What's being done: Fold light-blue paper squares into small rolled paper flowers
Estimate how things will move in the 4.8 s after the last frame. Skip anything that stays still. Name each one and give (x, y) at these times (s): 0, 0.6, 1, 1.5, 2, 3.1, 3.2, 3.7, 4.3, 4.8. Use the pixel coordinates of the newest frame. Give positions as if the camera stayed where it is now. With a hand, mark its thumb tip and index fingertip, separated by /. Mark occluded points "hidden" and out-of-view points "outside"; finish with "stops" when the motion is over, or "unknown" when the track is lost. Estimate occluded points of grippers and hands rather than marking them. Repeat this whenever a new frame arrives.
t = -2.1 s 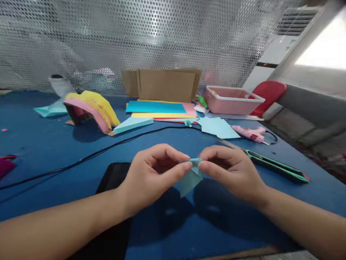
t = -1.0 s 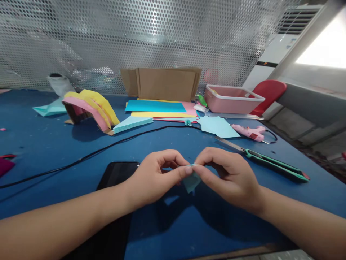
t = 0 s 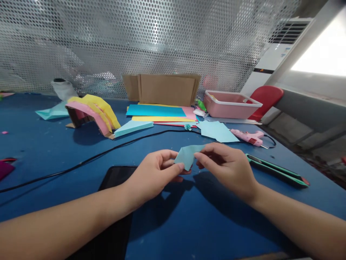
folded light-blue paper: (188, 156) (184, 158) (186, 157) (189, 158) (189, 160) (188, 161) (188, 163) (188, 168) (184, 171) (186, 171)
left hand: (193, 163)/(190, 161) (190, 159)/(183, 149) (193, 165)/(189, 148) (190, 170)/(192, 148) (192, 168)/(193, 151) (194, 168)/(189, 151) (195, 171)/(192, 158) (196, 169)/(192, 163) (192, 166)/(188, 164) (190, 159)/(196, 161)
right hand: (197, 153)/(199, 161) (200, 165)/(188, 166) (206, 166)/(192, 169) (195, 161)/(202, 172) (194, 165)/(202, 175) (195, 164)/(199, 172) (196, 161)/(198, 170) (194, 162)/(197, 171) (186, 186)/(189, 177) (189, 177)/(197, 176)

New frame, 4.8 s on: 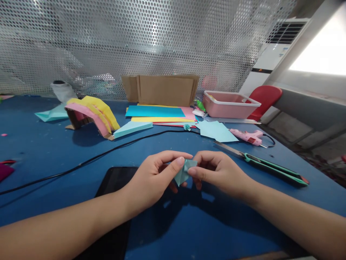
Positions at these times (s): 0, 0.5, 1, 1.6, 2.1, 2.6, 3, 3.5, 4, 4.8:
folded light-blue paper: (184, 170) (184, 165) (183, 163) (183, 167) (184, 166) (180, 162) (182, 163) (184, 164) stops
left hand: (187, 158)/(193, 160) (196, 169)/(190, 161) (191, 167)/(190, 157) (191, 170)/(189, 159) (191, 159)/(191, 158) (191, 161)/(184, 154) (192, 164)/(186, 156) (192, 168)/(190, 157) (190, 163)/(186, 157) (195, 169)/(189, 161)
right hand: (186, 175)/(195, 175) (188, 172)/(193, 173) (187, 169)/(195, 173) (193, 159)/(193, 176) (196, 162)/(188, 158) (196, 167)/(188, 170) (196, 166)/(191, 169) (200, 168)/(193, 172) (200, 169)/(190, 172) (192, 169)/(198, 176)

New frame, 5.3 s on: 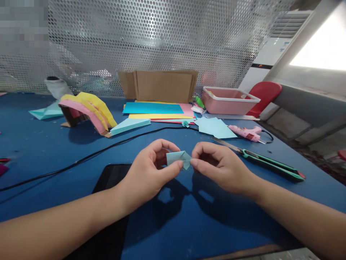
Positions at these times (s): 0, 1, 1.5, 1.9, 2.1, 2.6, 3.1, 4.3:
folded light-blue paper: (180, 159) (183, 166) (181, 171) (185, 168) (186, 169) (183, 174) (182, 175) (179, 169)
left hand: (187, 162)/(179, 156) (185, 166)/(186, 155) (188, 166)/(184, 157) (188, 164)/(181, 154) (189, 166)/(183, 156) (190, 169)/(183, 161) (187, 167)/(184, 159) (188, 165)/(183, 158)
right hand: (191, 162)/(196, 168) (193, 164)/(183, 160) (192, 161)/(181, 157) (190, 162)/(193, 171) (189, 160)/(195, 164) (185, 167)/(192, 166) (182, 176)/(194, 173) (187, 164)/(197, 172)

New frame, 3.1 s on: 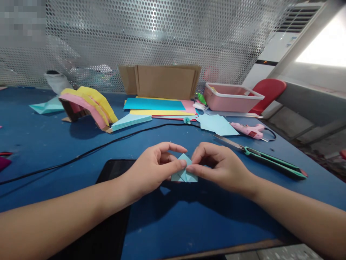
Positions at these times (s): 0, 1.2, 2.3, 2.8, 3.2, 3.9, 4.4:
folded light-blue paper: (184, 170) (181, 164) (183, 156) (188, 167) (186, 165) (188, 166) (183, 156)
left hand: (190, 162)/(186, 154) (191, 160)/(185, 152) (194, 163)/(189, 145) (196, 168)/(193, 158) (195, 162)/(191, 153) (195, 170)/(191, 165) (187, 149)/(185, 146)
right hand: (185, 171)/(197, 168) (190, 159)/(200, 167) (194, 160)/(191, 161) (196, 159)/(199, 164) (195, 165)/(203, 162) (195, 169)/(203, 165) (191, 171)/(196, 148)

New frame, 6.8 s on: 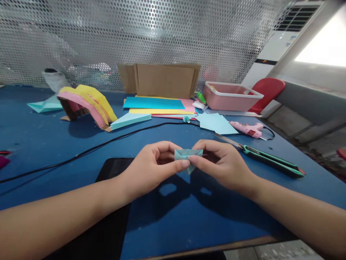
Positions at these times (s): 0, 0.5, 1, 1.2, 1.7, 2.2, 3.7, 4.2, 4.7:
folded light-blue paper: (189, 159) (185, 157) (183, 148) (181, 154) (181, 158) (182, 159) (185, 158) (186, 157) (179, 164)
left hand: (193, 164)/(185, 160) (190, 158)/(182, 160) (186, 150)/(180, 141) (188, 160)/(185, 144) (187, 157)/(185, 148) (187, 158)/(185, 151) (188, 158)/(185, 149) (196, 164)/(188, 158) (191, 166)/(188, 160)
right hand: (189, 156)/(192, 161) (190, 157)/(189, 161) (192, 152)/(189, 154) (191, 152)/(190, 147) (189, 153)/(190, 148) (190, 155)/(188, 148) (186, 159)/(198, 155) (189, 161)/(200, 154) (188, 166)/(194, 172)

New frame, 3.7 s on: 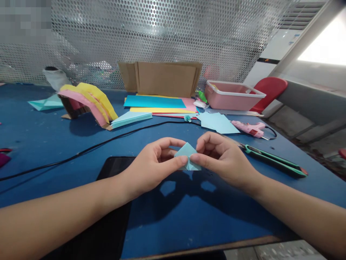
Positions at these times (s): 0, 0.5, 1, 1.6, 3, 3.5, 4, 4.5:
folded light-blue paper: (188, 157) (188, 156) (181, 163) (176, 159) (178, 161) (178, 160) (181, 159) (189, 153)
left hand: (191, 157)/(187, 148) (199, 163)/(191, 156) (194, 165)/(190, 159) (188, 153)/(178, 148) (189, 158)/(178, 152) (187, 160)/(177, 155) (189, 161)/(187, 153) (189, 151)/(179, 149)
right hand: (188, 158)/(200, 154) (192, 160)/(202, 152) (190, 165)/(196, 171) (186, 169)/(190, 160) (191, 157)/(197, 156) (190, 160)/(195, 160) (196, 164)/(202, 161) (188, 164)/(191, 150)

